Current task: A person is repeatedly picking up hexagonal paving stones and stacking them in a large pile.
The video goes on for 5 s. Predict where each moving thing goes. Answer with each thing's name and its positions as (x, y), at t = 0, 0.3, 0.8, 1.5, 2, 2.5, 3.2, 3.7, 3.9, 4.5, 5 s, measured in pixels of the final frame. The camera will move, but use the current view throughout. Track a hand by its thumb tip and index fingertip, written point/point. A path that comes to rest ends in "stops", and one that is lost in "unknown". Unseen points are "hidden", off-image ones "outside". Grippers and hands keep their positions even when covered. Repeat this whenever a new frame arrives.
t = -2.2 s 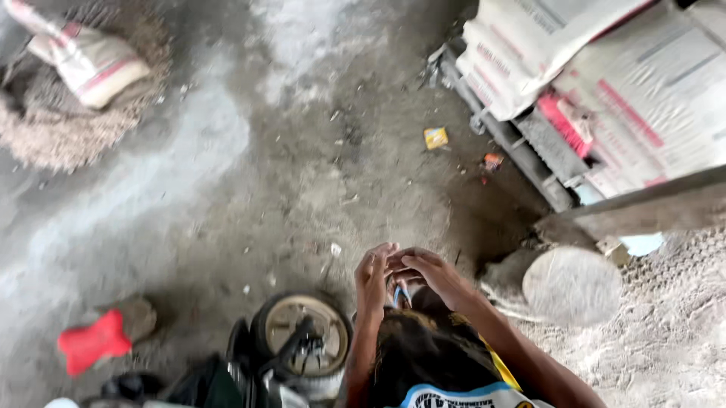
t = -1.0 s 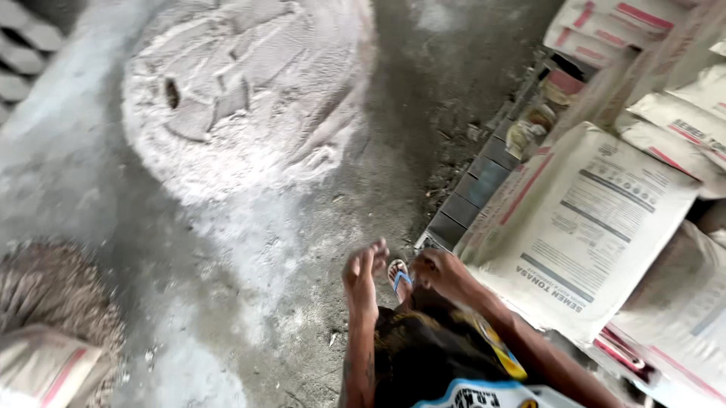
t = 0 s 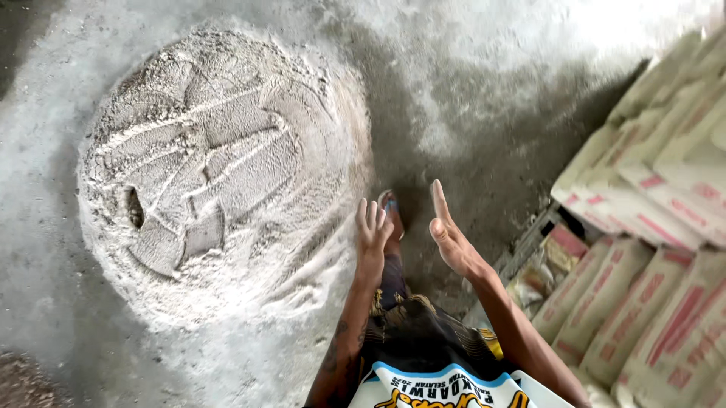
left hand: (382, 218)/(359, 197) (382, 107)/(352, 82) outside outside outside outside outside outside outside outside outside
right hand: (431, 219)/(437, 181) (409, 65)/(429, 15) outside outside outside outside outside outside outside outside outside

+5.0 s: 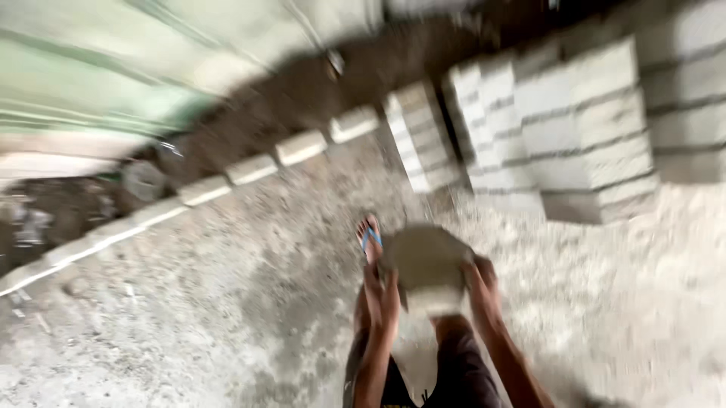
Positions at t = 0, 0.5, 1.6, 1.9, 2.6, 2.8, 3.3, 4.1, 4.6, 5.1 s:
gray hexagonal paving stone: (427, 266) outside outside outside outside outside outside outside outside outside
left hand: (388, 259)/(376, 241) outside outside outside outside outside outside outside outside outside
right hand: (465, 258)/(464, 257) (395, 367)/(358, 366) outside outside outside outside outside outside outside outside

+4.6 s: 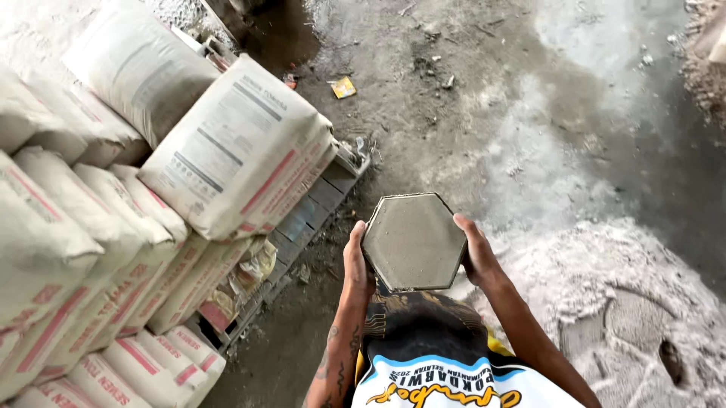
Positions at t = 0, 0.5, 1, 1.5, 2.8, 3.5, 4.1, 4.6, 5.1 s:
gray hexagonal paving stone: (414, 243) (382, 9) outside outside outside outside outside outside outside
left hand: (365, 222)/(376, 225) (345, 32)/(350, 37) outside outside outside outside outside outside outside
right hand: (455, 216)/(443, 223) outside/(411, 21) outside outside outside outside outside outside outside

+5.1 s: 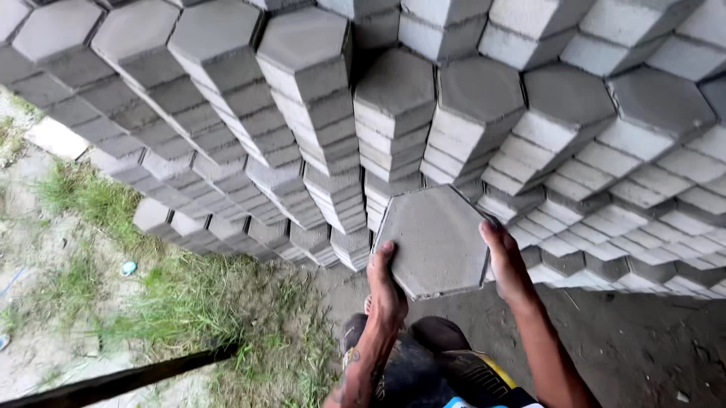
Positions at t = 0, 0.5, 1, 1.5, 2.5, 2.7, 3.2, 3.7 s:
gray hexagonal paving stone: (432, 243) (411, 75) (393, 32) (390, 6) (395, 36) (405, 46) (405, 46) hidden
left hand: (397, 234)/(391, 231) (374, 101)/(363, 119) (401, 112)/(412, 88) (399, 82)/(413, 66) (395, 100)/(361, 77) (397, 135)/(381, 110) (427, 213)/(436, 223) outside
right hand: (484, 225)/(481, 210) (441, 108)/(465, 76) (428, 76)/(427, 63) (435, 57)/(427, 53) (415, 87)/(447, 59) (428, 116)/(443, 92) (475, 264)/(469, 256) outside

